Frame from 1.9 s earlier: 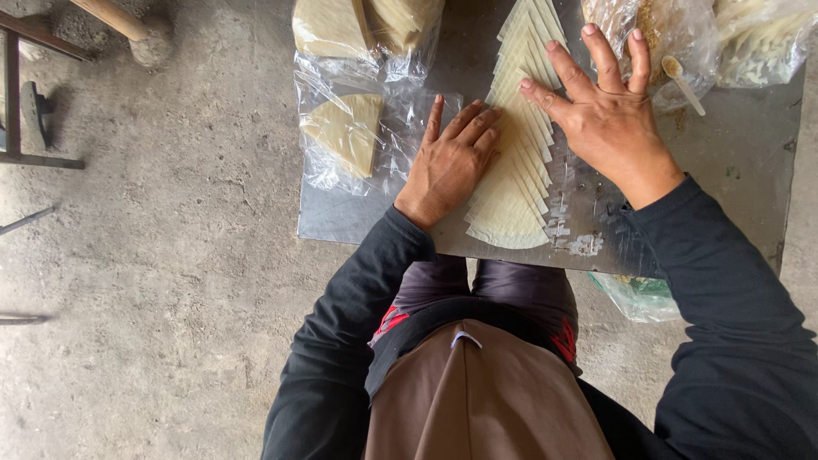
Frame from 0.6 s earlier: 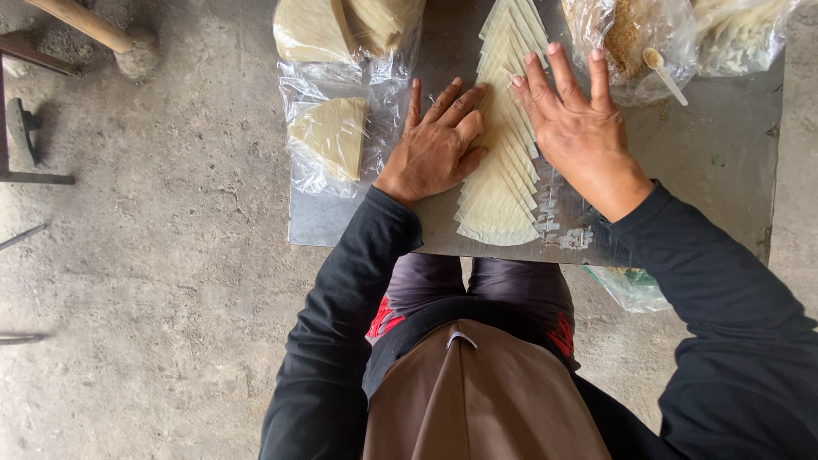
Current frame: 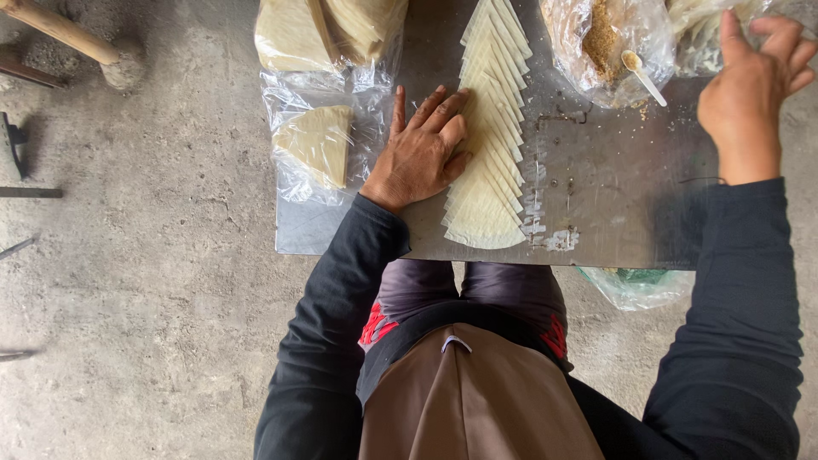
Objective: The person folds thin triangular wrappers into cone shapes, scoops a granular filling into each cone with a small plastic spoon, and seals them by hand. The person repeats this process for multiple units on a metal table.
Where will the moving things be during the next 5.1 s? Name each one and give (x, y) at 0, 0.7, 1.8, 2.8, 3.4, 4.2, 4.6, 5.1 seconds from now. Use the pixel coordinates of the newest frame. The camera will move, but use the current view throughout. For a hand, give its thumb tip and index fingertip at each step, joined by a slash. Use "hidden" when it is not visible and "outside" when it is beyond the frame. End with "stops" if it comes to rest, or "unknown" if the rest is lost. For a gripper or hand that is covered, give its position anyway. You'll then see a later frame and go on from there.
left hand: (464, 153)/(455, 138) (464, 155)/(455, 136) (463, 152)/(459, 123) (469, 96)/(466, 76) (475, 92)/(470, 51) (470, 87)/(466, 54) stops
right hand: (741, 79)/(727, 29) (733, 73)/(699, 59) (533, 89)/(504, 81) (528, 70)/(500, 71) (536, 60)/(504, 57) (548, 29)/(515, 5) (750, 82)/(732, 42) (727, 70)/(727, 19)

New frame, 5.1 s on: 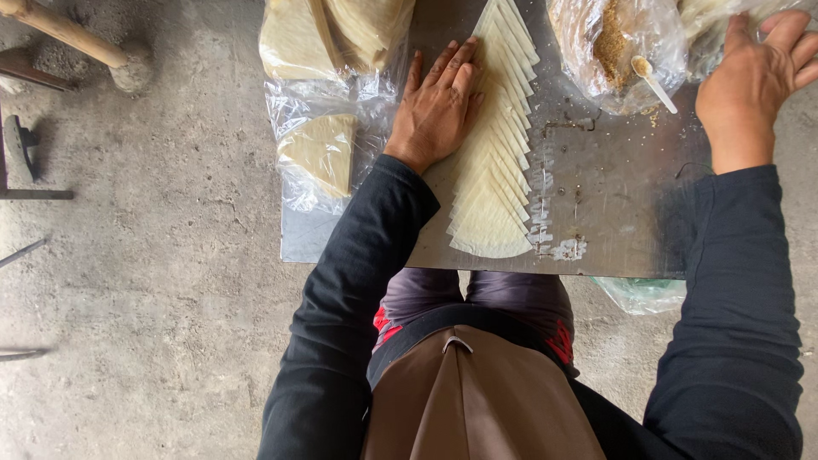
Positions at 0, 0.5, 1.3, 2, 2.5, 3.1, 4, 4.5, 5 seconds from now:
left hand: (477, 93)/(470, 60) (477, 94)/(471, 62) (478, 94)/(471, 59) (477, 94)/(470, 60) (479, 92)/(472, 56) (479, 89)/(473, 53) (479, 89)/(472, 56) (480, 91)/(473, 54) (474, 76)/(478, 60)
right hand: (745, 73)/(746, 19) (761, 52)/(731, 38) (542, 63)/(502, 52) (544, 44)/(499, 46) (550, 1)/outside outside (544, 0)/outside (567, 99)/(547, 68) (588, 190)/(595, 154)

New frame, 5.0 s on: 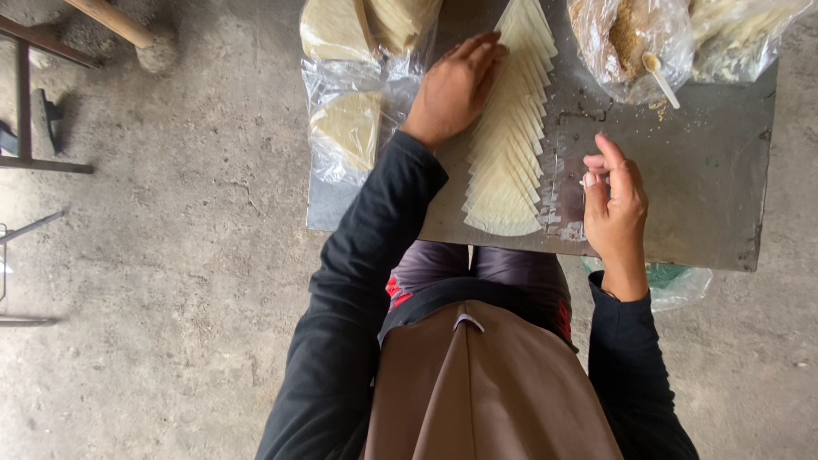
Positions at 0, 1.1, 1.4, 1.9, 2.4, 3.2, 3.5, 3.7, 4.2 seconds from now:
small bunch of triangular wrappers: (502, 199) (511, 197) (511, 198) (494, 187) (489, 194) (505, 191) (502, 194) (509, 195) (560, 178)
left hand: (495, 65)/(500, 51) (490, 162)/(484, 152) (491, 163)/(483, 138) (459, 162)/(465, 139) (455, 154)/(459, 133) (474, 159)/(477, 141) (488, 142)/(482, 116) (482, 141)/(481, 119) (486, 150)/(484, 132)
right hand: (595, 174)/(602, 140) (589, 177)/(602, 145) (591, 177)/(603, 148) (489, 177)/(511, 129) (495, 160)/(500, 129) (511, 153)/(523, 133) (508, 156)/(518, 135) (516, 156)/(527, 135) (588, 148)/(608, 131)

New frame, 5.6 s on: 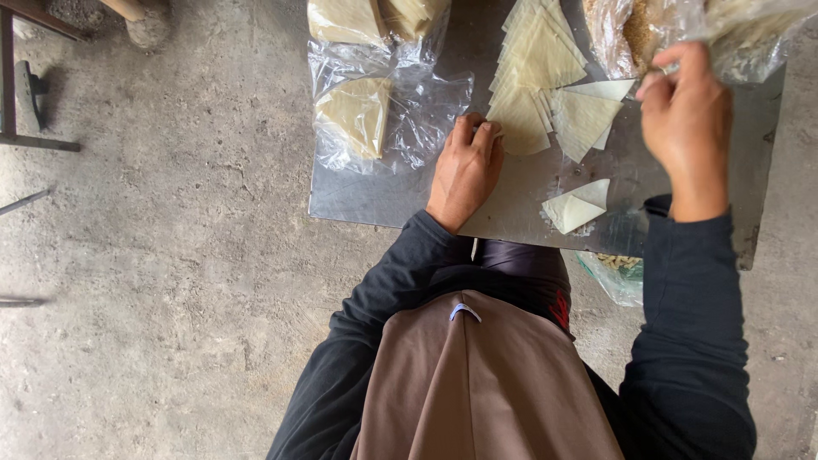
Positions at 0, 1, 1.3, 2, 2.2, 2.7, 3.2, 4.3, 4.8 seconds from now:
thin triangular wrapper: (575, 207) (583, 209) (580, 214) (563, 211) (561, 213) (560, 211) (549, 200) (532, 158) (530, 186)
thin triangular wrapper: (583, 123) (583, 123) (583, 123) (601, 100) (634, 106) (600, 9) (566, 57) stops
left hand: (498, 142)/(494, 126) (563, 210)/(558, 201) (560, 211)/(558, 203) (547, 208)/(547, 196) (546, 210)/(548, 197) (545, 207)/(547, 195) (537, 192)/(535, 181) (494, 165)/(494, 155) (510, 223)/(511, 202)
right hand: (653, 73)/(657, 63) (590, 54)/(601, 21) (584, 23)/outside (622, 97)/(629, 90) (662, 90)/(669, 84) (637, 17)/(617, 24) (591, 148)/(605, 131) (556, 154)/(557, 136) (552, 201)/(563, 172)

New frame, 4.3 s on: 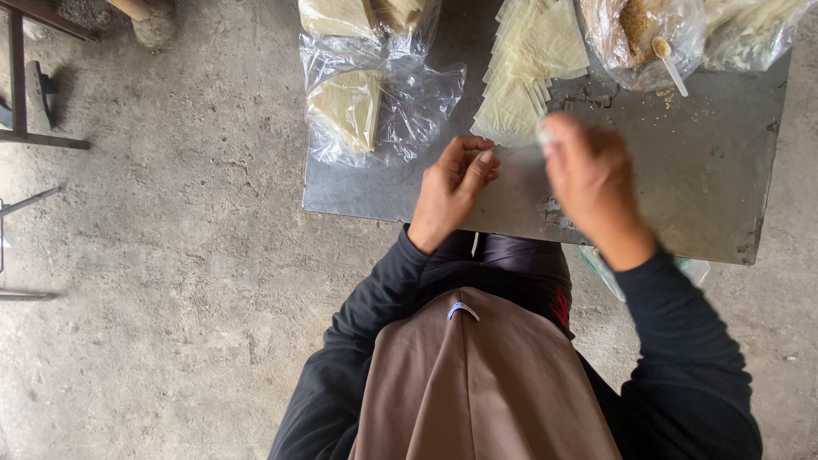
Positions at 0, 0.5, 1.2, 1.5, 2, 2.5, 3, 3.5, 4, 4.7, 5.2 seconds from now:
thin triangular wrapper: (524, 148) (522, 178) (515, 187) (519, 191) stops
left hand: (485, 156)/(487, 146) (502, 216)/(503, 194) (504, 215)/(501, 192) (504, 214)/(498, 196) (505, 213)/(503, 185) stops
right hand: (549, 144)/(550, 125) (547, 193)/(557, 163) (520, 204)/(521, 161) (528, 197)/(524, 163) (746, 107)/(744, 71) (733, 81)/(715, 49) (762, 82)/(729, 68) (556, 176)/(524, 154) (558, 175)/(521, 155) (714, 93)/(721, 49) (731, 106)/(709, 80)

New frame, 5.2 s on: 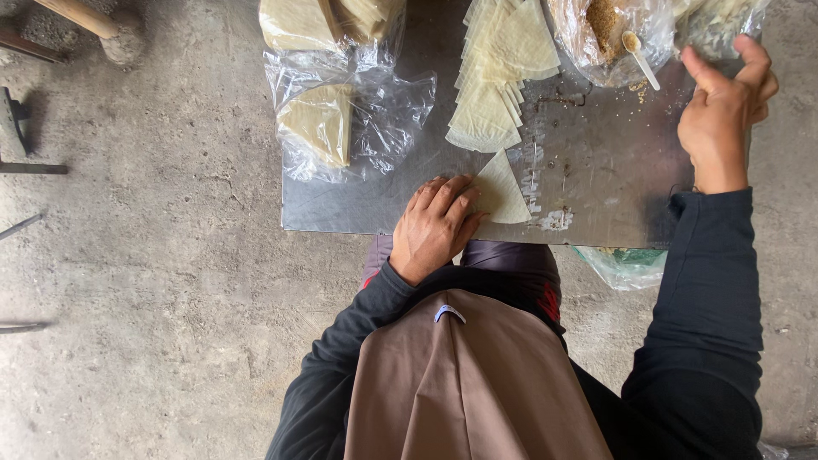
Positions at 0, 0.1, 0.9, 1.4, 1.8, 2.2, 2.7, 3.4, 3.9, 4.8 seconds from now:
small white plastic spoon: (640, 59) (640, 59) (637, 53) (644, 46) (633, 7) (607, 32) (636, 39) (504, 206) (502, 211) (621, 75)
left hand: (483, 215)/(475, 190) (484, 216)/(476, 189) (478, 202)/(467, 193) (481, 196)/(476, 184) (478, 199)/(464, 182) (473, 198)/(460, 185) (468, 202)/(455, 190) (459, 205)/(451, 197) (461, 205)/(451, 197) (466, 213)/(463, 201)
right hand: (704, 95)/(681, 70) (706, 104)/(684, 78) (646, 88)/(655, 67) (671, 74)/(665, 70) (651, 37)/(645, 32) (632, 42)/(628, 34) (663, 61)/(661, 54) (535, 214)/(530, 212) (533, 228)/(526, 222) (590, 177)/(591, 163)

